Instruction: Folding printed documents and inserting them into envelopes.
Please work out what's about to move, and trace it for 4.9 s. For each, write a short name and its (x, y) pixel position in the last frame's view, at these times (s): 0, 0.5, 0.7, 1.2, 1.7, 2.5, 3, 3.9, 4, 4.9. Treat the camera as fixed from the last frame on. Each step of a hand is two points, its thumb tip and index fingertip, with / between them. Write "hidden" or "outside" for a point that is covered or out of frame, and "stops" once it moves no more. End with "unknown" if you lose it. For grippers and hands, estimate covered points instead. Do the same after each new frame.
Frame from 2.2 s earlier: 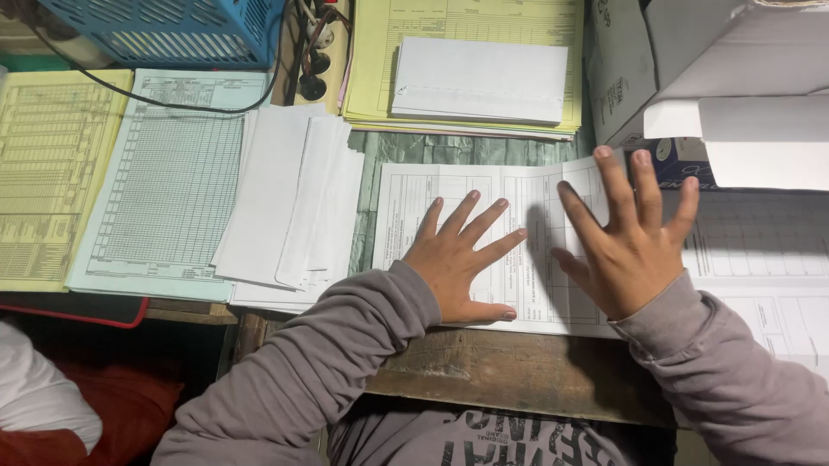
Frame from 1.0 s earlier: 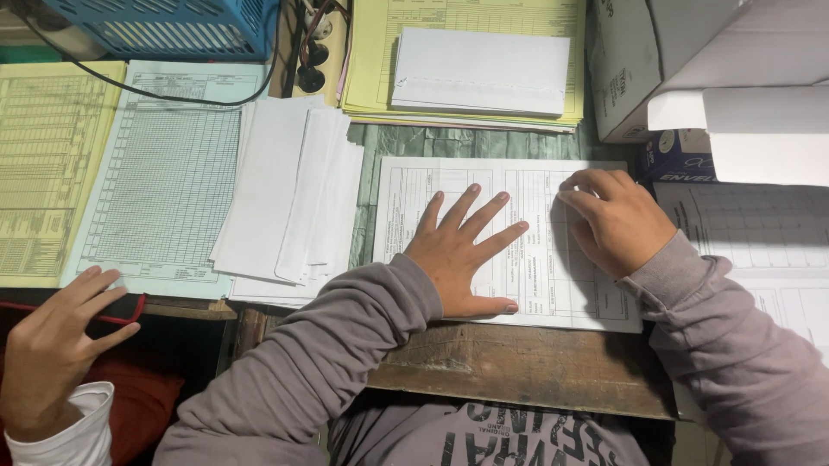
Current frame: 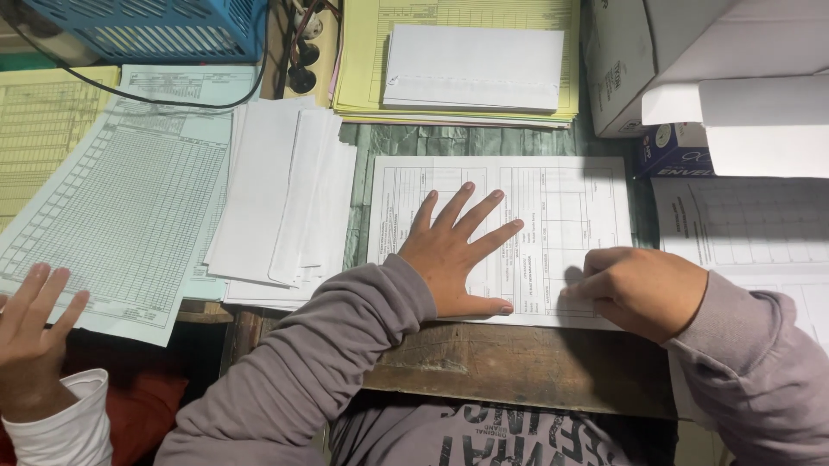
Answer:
left hand: (509, 313)/(520, 221) (509, 313)/(520, 223) (509, 311)/(515, 225) (498, 272)/(451, 186) (498, 250)/(460, 170) (504, 247)/(428, 170) (504, 264)/(473, 183) (507, 259)/(455, 178) (506, 257)/(437, 176) (513, 300)/(499, 229)
right hand: (582, 304)/(563, 299) (573, 219)/(559, 192) (536, 231)/(528, 185) (493, 262)/(524, 186) (508, 243)/(528, 172) (510, 238)/(560, 171) (506, 247)/(518, 184) (507, 258)/(540, 184) (515, 256)/(557, 182) (524, 197)/(509, 145)

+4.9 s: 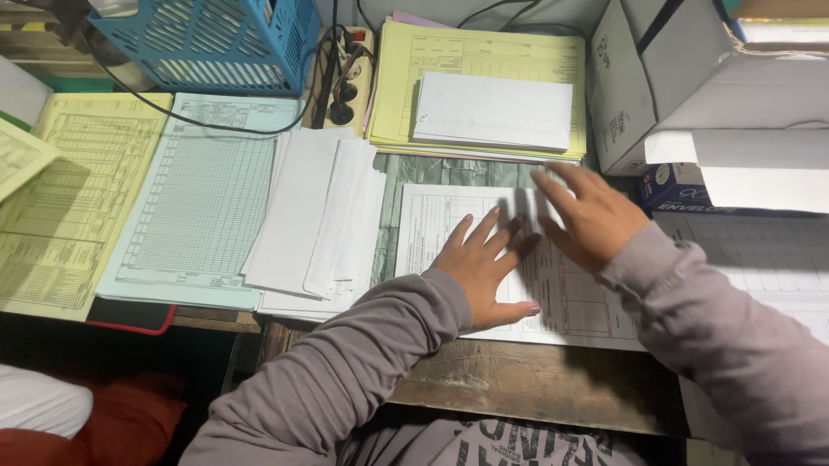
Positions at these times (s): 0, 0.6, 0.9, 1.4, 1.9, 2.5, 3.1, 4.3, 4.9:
white envelope: (494, 110) (495, 112) (497, 109) (482, 171) (507, 205) (525, 185) (501, 180) (511, 194) (493, 193)
left hand: (540, 313)/(522, 250) (505, 233)/(508, 217) (515, 238)/(518, 230) (460, 192)/(458, 178) (492, 225)/(480, 208) (480, 201)/(472, 184) (471, 197)/(468, 197) (460, 185)/(475, 194) (469, 198)/(455, 216)
right hand: (545, 222)/(533, 175) (561, 163)/(554, 145) (559, 154)/(557, 147) (487, 283)/(484, 254) (514, 227)/(507, 207) (523, 211)/(527, 192) (548, 172)/(545, 194) (559, 160)/(541, 180) (535, 184)/(519, 168)

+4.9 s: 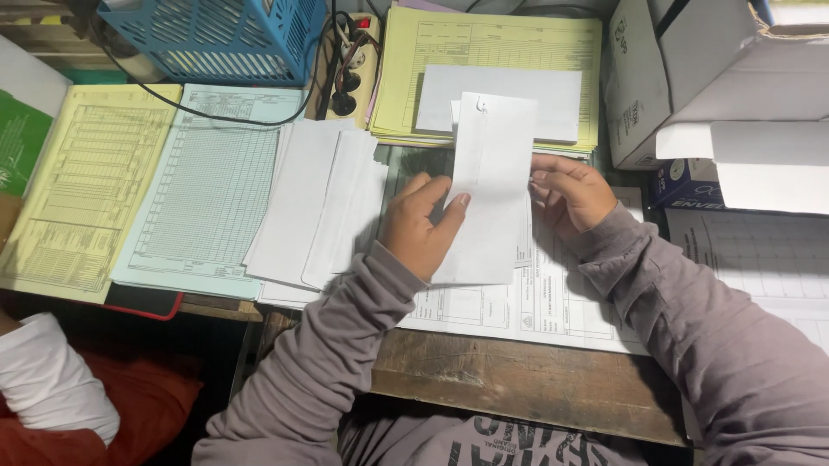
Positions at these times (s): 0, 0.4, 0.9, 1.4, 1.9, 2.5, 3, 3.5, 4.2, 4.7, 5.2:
white envelope: (487, 189) (431, 159) (241, 116) (318, 182) (314, 192) stops
creased four-panel printed form: (523, 233) (500, 189) (497, 193) (497, 194) (503, 180) (513, 188) (506, 177) (537, 162) (553, 220) (534, 216) (530, 211)
left hand: (462, 194)/(448, 212) (403, 206)/(407, 237) (287, 177)/(273, 144) (357, 217)/(343, 202) (483, 198)/(461, 180) (493, 197)/(486, 188) (433, 183)/(434, 173) (393, 182)/(388, 162) (413, 190)/(410, 165) (410, 185)/(404, 157) (413, 173)/(395, 153)
right hand: (538, 178)/(523, 160) (540, 177)/(522, 162) (553, 159)/(516, 161) (550, 161)/(519, 161) (537, 181)/(532, 150) (510, 203)/(516, 148) (561, 195)/(554, 168) (657, 173)/(670, 177) (675, 231)/(644, 263) (671, 221)/(594, 186) (675, 188)/(681, 198)

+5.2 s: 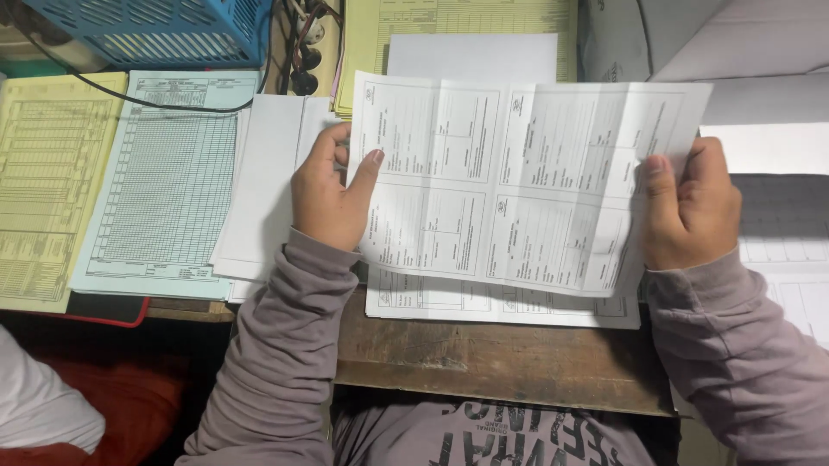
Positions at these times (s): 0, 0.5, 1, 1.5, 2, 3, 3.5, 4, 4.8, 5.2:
creased four-panel printed form: (503, 189) (501, 207) (502, 234) (500, 223) (501, 232) (498, 240) stops
left hand: (376, 155)/(355, 134) (390, 189)/(356, 130) (392, 218)/(375, 154) (481, 302)/(482, 196) (471, 327)/(490, 233) (512, 316)/(520, 220) (502, 279)/(470, 193) (526, 294)/(531, 209) (498, 292)/(463, 196) (480, 299)/(445, 197)
right hand: (655, 155)/(662, 165) (637, 193)/(663, 205) (625, 214)/(639, 193) (619, 212)/(627, 187) (533, 209)/(537, 155) (517, 210)/(522, 161) (515, 220)/(528, 164) (537, 208)/(558, 158) (490, 266)/(511, 187) (512, 270)/(531, 186)

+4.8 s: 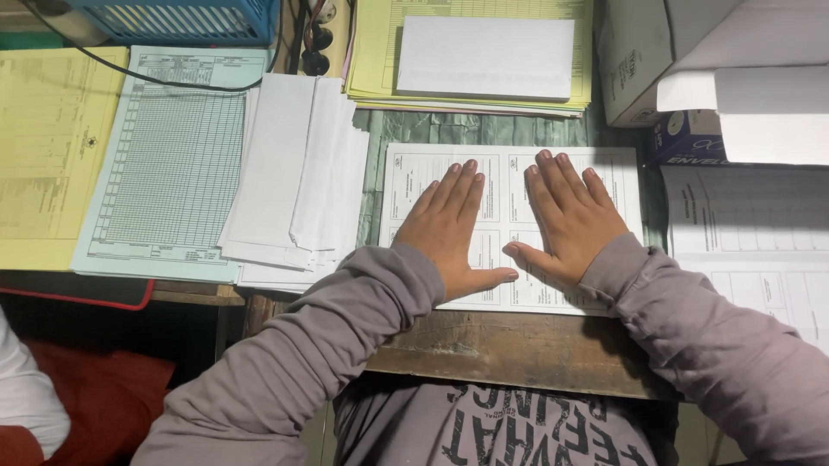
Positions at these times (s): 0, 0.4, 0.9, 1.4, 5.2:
left hand: (515, 275)/(479, 179) (496, 282)/(462, 180) (498, 305)/(465, 181) (570, 308)/(546, 201) (514, 275)/(492, 184)
right hand: (505, 250)/(527, 171) (526, 255)/(546, 171) (549, 301)/(545, 171) (547, 301)/(544, 172) unknown

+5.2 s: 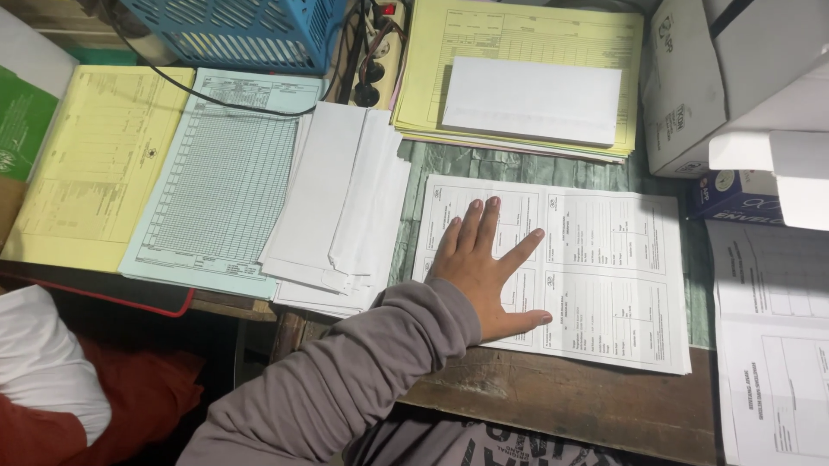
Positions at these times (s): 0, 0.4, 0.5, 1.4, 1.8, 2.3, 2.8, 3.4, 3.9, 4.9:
white envelope: (531, 100) (531, 100) (531, 100) (531, 100) (534, 98) (541, 157) (528, 198) (546, 179) (536, 187) (566, 183)
folded printed form: hidden hidden hidden hidden hidden hidden hidden hidden (480, 166) (500, 227)
left hand: (550, 321)/(531, 227) (551, 331)/(540, 231) (551, 330)/(543, 231) (549, 312)/(513, 220) (555, 251)/(539, 215) (503, 193)/(503, 178) (492, 203)/(479, 183) (489, 199)/(488, 171) (519, 201)/(485, 167) (508, 196)/(516, 199)

